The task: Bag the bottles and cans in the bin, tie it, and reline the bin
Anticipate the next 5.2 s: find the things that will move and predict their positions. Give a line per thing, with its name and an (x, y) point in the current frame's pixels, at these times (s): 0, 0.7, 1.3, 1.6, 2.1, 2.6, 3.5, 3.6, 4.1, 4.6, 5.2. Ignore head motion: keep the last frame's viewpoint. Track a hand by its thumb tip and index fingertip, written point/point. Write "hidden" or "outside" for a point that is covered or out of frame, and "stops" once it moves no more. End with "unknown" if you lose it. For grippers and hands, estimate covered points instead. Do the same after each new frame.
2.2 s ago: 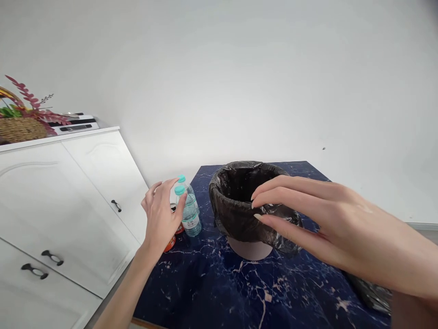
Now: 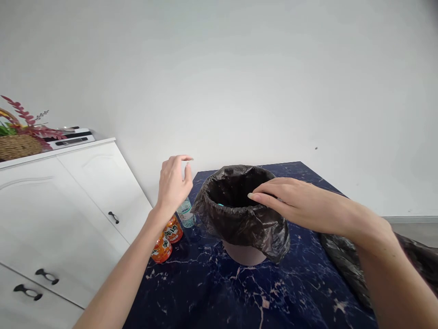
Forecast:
clear plastic bottle with teal cap: (185, 210) (182, 183) (239, 185) (240, 191) (237, 208) stops
orange soda can: (173, 229) (173, 229) (173, 229) (173, 229) (173, 229) (174, 229) (231, 189) (231, 191) (235, 196) stops
orange soda can: (160, 249) (160, 249) (160, 249) (160, 249) (160, 249) (160, 249) (160, 249) (160, 249) (160, 249) (161, 245) (165, 191)
left hand: (190, 168)/(192, 162) (181, 171)/(175, 159) (241, 179)/(242, 168) (252, 192)/(257, 191) (179, 184)/(176, 179) (178, 220)/(171, 208) (234, 193)/(236, 161) (235, 193)/(237, 169) (189, 186)/(184, 180) (169, 234)/(159, 226) (165, 188)/(148, 176)
right hand: (263, 200)/(244, 197) (255, 215)/(248, 213) (265, 202)/(259, 207) (264, 201)/(257, 205) (264, 204)/(253, 205) (261, 209)/(251, 208) (261, 209)/(253, 208) (261, 209)/(254, 208) (262, 210)/(254, 208) (264, 215)/(249, 213) (266, 212)/(253, 213)

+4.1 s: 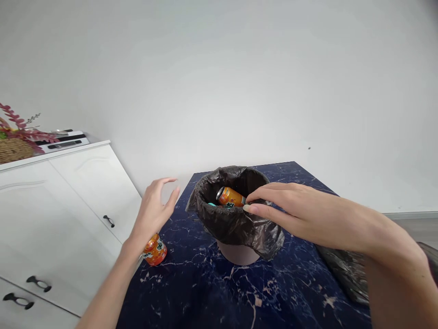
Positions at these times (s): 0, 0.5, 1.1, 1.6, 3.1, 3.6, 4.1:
orange soda can: (154, 250) (155, 247) (155, 193) (231, 186) (240, 199) stops
black plastic trash bag: (237, 218) (237, 218) (237, 218) (237, 218) (237, 218) (236, 209) (228, 193)
left hand: (182, 189)/(177, 182) (163, 236)/(153, 228) (155, 191)/(138, 179) (242, 183)/(230, 170) (200, 173)/(209, 180) (209, 164)/(208, 161) (198, 161)/(194, 151)
right hand: (249, 210)/(244, 208) (252, 215)/(239, 214) (253, 212)/(243, 214) (264, 201)/(249, 203) (256, 166)/(255, 182) (251, 166)/(249, 169) (260, 150)/(264, 148)

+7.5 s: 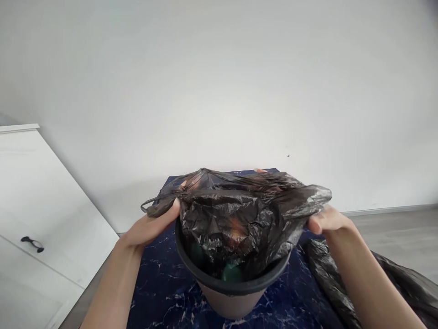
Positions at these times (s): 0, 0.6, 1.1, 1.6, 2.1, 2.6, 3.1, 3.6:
black plastic trash bag: (234, 221) (230, 221) (230, 243) (228, 248) (230, 258) (231, 255) (231, 257) (229, 246)
left hand: (182, 197)/(188, 182) (163, 170)/(176, 168) (186, 194)/(203, 218) (211, 223)/(208, 254) (210, 215)/(215, 255) (211, 221)/(216, 248) (204, 226)/(212, 254) (222, 254)/(229, 277)
right hand: (307, 229)/(272, 182) (304, 159)/(290, 172) (283, 188)/(263, 212) (261, 228)/(238, 220) (243, 193)/(239, 224) (249, 219)/(247, 233) (254, 201)/(237, 214) (259, 182)/(234, 181)

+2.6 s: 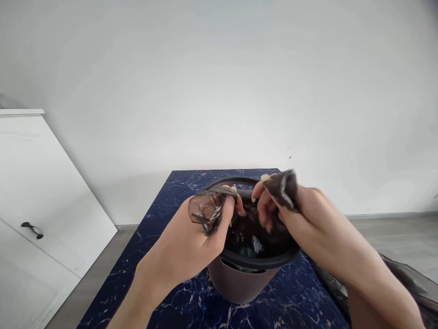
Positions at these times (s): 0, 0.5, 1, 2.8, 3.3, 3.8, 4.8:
black plastic trash bag: (252, 230) (258, 226) (256, 217) hidden (254, 248) (259, 251) (252, 243)
left hand: (235, 198)/(237, 224) (238, 196)/(241, 223) (248, 225)/(254, 246) unknown
right hand: (267, 201)/(265, 213) (278, 180)/(258, 194) (288, 160)/(260, 161) unknown

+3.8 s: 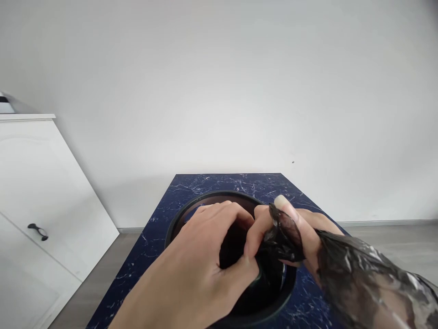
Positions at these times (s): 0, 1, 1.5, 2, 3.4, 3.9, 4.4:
black plastic trash bag: (274, 256) (272, 246) (261, 252) (255, 246) (253, 246) (246, 239) (252, 256)
left hand: (249, 245)/(250, 253) (269, 251)/(263, 245) (257, 218)/(256, 224) (224, 203)/(217, 213) (230, 204)/(220, 218) (217, 192)/(205, 209) (261, 216)/(258, 250)
right hand: (271, 202)/(251, 261) (285, 204)/(276, 210) (275, 218)/(266, 228) (267, 229)/(264, 214) (263, 230)/(255, 220) (273, 229)/(266, 220) (246, 241)/(244, 243)

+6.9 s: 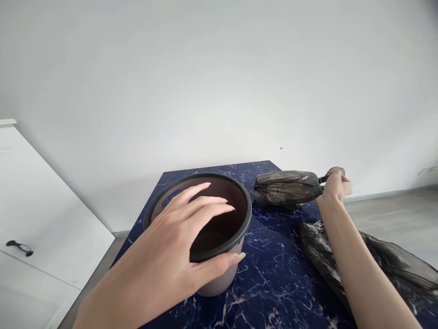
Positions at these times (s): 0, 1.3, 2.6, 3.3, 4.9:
black plastic trash bag: (289, 188) (295, 209) stops
black plastic trash bag: (366, 265) (365, 267) (276, 286) (266, 287) (296, 282)
mauve waste bin with dark rim: (205, 233) (202, 224) (198, 213) (197, 203) (197, 203)
left hand: (239, 256)/(235, 211) (224, 228)/(231, 210) (219, 211)/(221, 192) (227, 218)/(233, 197) (256, 289)/(239, 296)
right hand: (322, 163)/(324, 162) (319, 266)/(332, 281) (270, 242)/(275, 247) (249, 223)/(257, 210) outside

